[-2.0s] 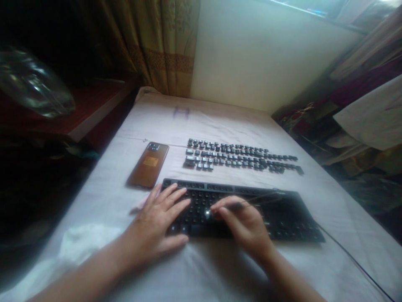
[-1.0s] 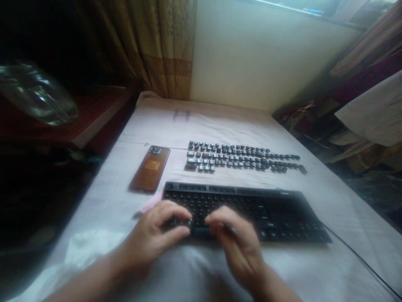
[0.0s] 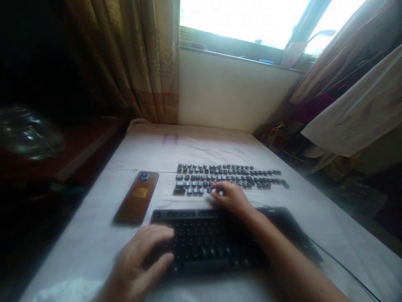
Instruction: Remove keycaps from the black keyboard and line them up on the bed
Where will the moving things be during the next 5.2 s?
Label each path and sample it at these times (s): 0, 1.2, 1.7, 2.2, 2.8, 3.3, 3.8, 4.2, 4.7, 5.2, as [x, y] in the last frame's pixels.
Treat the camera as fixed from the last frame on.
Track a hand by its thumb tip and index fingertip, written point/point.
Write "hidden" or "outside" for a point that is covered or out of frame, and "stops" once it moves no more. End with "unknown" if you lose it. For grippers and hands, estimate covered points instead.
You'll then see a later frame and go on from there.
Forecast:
wire keycap puller: [230, 189] [234, 185] [229, 216] [225, 230] [226, 236] [237, 231] [222, 267] [224, 261] [210, 268] [236, 190]
black keycap: hidden hidden hidden hidden [206, 254] [203, 250] [183, 269] [184, 263] [185, 264] [217, 190]
left hand: [165, 253]/[171, 235] [168, 250]/[174, 232] [177, 267]/[178, 228] [175, 270]/[180, 227] [176, 270]/[180, 226] [178, 273]/[183, 231] [183, 272]/[184, 270] [181, 272]/[185, 261] [183, 276]/[185, 260] [168, 255]/[173, 245]
right hand: [214, 192]/[210, 189] [219, 182]/[215, 190] [216, 218]/[215, 229] [210, 243]/[208, 245] [209, 245]/[206, 249] [216, 237]/[211, 242] [201, 272]/[191, 273] [212, 257]/[199, 261] [193, 265]/[188, 261] [219, 192]/[215, 189]

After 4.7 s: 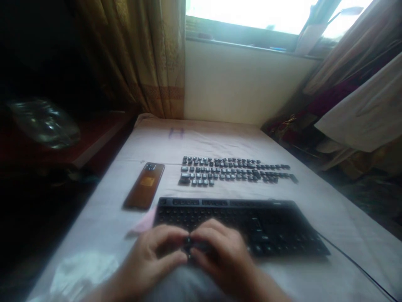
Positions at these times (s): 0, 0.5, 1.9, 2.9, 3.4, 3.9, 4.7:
wire keycap puller: [212, 248] [241, 181] [258, 201] [231, 225] [238, 221] [247, 224] [234, 255]
black keycap: [188, 244] [222, 181] [218, 182] stops
black keycap: hidden hidden hidden [216, 239] [218, 236] [212, 235] [191, 242]
left hand: [186, 254]/[189, 241] [173, 236]/[178, 227] [180, 252]/[187, 218] [179, 251]/[187, 218] [181, 251]/[188, 217] [182, 253]/[187, 218] [185, 250]/[190, 240]
right hand: [196, 245]/[191, 241] [223, 184]/[220, 181] [250, 196]/[242, 207] [219, 233]/[216, 240] [221, 232]/[220, 231] [224, 230]/[223, 229] [212, 248]/[208, 250]

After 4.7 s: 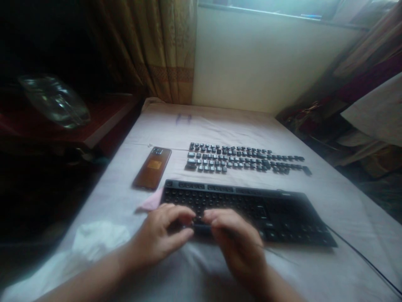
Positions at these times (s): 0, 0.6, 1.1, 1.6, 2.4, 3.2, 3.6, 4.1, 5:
wire keycap puller: [237, 235] [213, 234] [255, 170] [248, 171] [274, 176] [278, 176] [281, 176] stops
brown smartphone: [153, 168] [153, 168] [153, 168] [153, 168] [152, 168] [153, 166] [154, 166] [147, 162] [143, 156]
black keycap: [195, 221] [193, 227] [239, 169] [231, 170] stops
left hand: [189, 228]/[194, 219] [190, 230]/[194, 226] [181, 218]/[187, 213] [182, 219]/[188, 213] [155, 166]/[152, 153] [160, 161]/[156, 153] [162, 163]/[151, 147] [154, 154]/[140, 140] [149, 148]/[147, 143]
right hand: [215, 227]/[212, 228] [196, 233]/[193, 226] [239, 170]/[238, 167] [232, 172]/[230, 168] [255, 170]/[248, 171] [261, 169]/[253, 170] [264, 169]/[255, 170] stops

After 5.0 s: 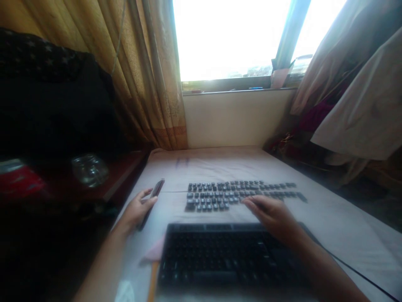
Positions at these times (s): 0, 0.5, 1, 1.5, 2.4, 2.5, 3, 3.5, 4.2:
wire keycap puller: [261, 206] [270, 207] [268, 206] [269, 206] [257, 240] [257, 241] [259, 279] [249, 268] [257, 252]
brown smartphone: [151, 203] [154, 209] [151, 215] stops
black keycap: hidden hidden hidden hidden [237, 260] [237, 260] [234, 267] [228, 266] [230, 263]
left hand: [156, 195]/[154, 191] [160, 205]/[157, 198] [151, 206]/[153, 200] [143, 197]/[145, 194] [187, 223]/[189, 221] [187, 224]/[189, 223] [187, 223]/[189, 226] stops
right hand: [246, 202]/[243, 205] [252, 201]/[248, 204] [251, 205]/[251, 206] [250, 203]/[251, 208] [238, 242]/[238, 245] [238, 245]/[237, 246] [238, 275]/[234, 281] [229, 264]/[228, 269] [241, 257]/[238, 255]

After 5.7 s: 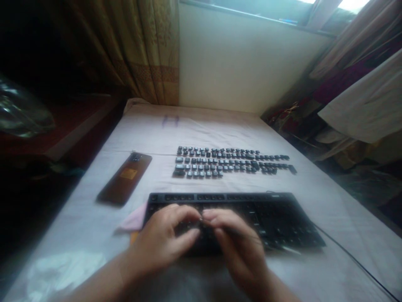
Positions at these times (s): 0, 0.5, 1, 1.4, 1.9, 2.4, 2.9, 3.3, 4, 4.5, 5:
wire keycap puller: [235, 232] [227, 233] [221, 230] [253, 176] [244, 174] [242, 174] [286, 172] [283, 191] [256, 220] [247, 228] [253, 232]
black keycap: [202, 219] [202, 221] [199, 223] [233, 172] [227, 172] stops
left hand: [194, 229]/[200, 223] [198, 227]/[202, 221] [197, 227]/[200, 224] [185, 211]/[188, 203] [181, 209]/[187, 203] [181, 206]/[186, 201] [172, 193]/[172, 186] [170, 191]/[169, 186] [172, 194]/[171, 189] [172, 194]/[173, 189] [173, 194]/[174, 191]
right hand: [219, 227]/[211, 225] [208, 228]/[204, 220] [205, 230]/[200, 223] [233, 175]/[230, 171] [229, 175]/[224, 170] [228, 175]/[225, 170] [272, 164]/[256, 176] [272, 192]/[258, 209] [238, 228]/[235, 230] [232, 231]/[229, 235] [235, 233]/[230, 235]

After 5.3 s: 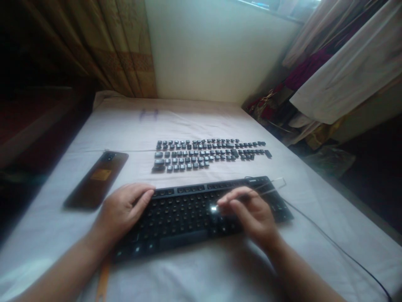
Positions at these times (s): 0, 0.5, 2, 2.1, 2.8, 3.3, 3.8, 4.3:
wire keycap puller: [249, 196] [234, 212] [210, 226] [228, 199] [229, 164] [229, 165] [271, 156] [248, 188]
black keycap: [214, 209] [195, 219] [189, 222] [207, 191] [214, 163] [213, 163] [217, 161] [217, 161]
left hand: [152, 193]/[154, 190] [174, 221]/[177, 205] unknown
right hand: [228, 202]/[223, 203] [213, 217]/[208, 215] [199, 223]/[193, 219] [211, 196]/[205, 192] [216, 165]/[211, 162] [216, 166]/[211, 161] [265, 148]/[246, 165] [231, 194]/[230, 194]

